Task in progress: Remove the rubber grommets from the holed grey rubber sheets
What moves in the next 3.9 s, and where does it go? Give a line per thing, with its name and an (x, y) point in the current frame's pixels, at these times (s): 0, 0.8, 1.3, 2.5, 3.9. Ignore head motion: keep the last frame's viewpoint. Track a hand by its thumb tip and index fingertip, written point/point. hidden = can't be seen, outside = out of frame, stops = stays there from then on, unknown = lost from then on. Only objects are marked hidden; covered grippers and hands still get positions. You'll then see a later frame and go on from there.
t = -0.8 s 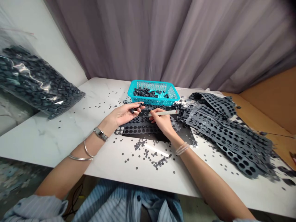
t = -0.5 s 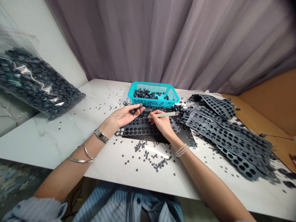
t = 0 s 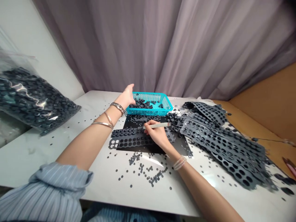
grey pen-shaped tool: (157, 125) (152, 127) (148, 130) (158, 125) (151, 125)
black rubber grommet: hidden hidden (134, 131) (131, 122) (127, 121)
left hand: (135, 83)/(133, 88) (132, 131)/(135, 130) (135, 133)/(137, 133) (130, 121)/(131, 121) (131, 123)/(130, 124)
right hand: (145, 124)/(146, 129) (139, 126)/(140, 132) (138, 129)/(139, 134) (143, 124)/(144, 128) (139, 125)/(139, 129)

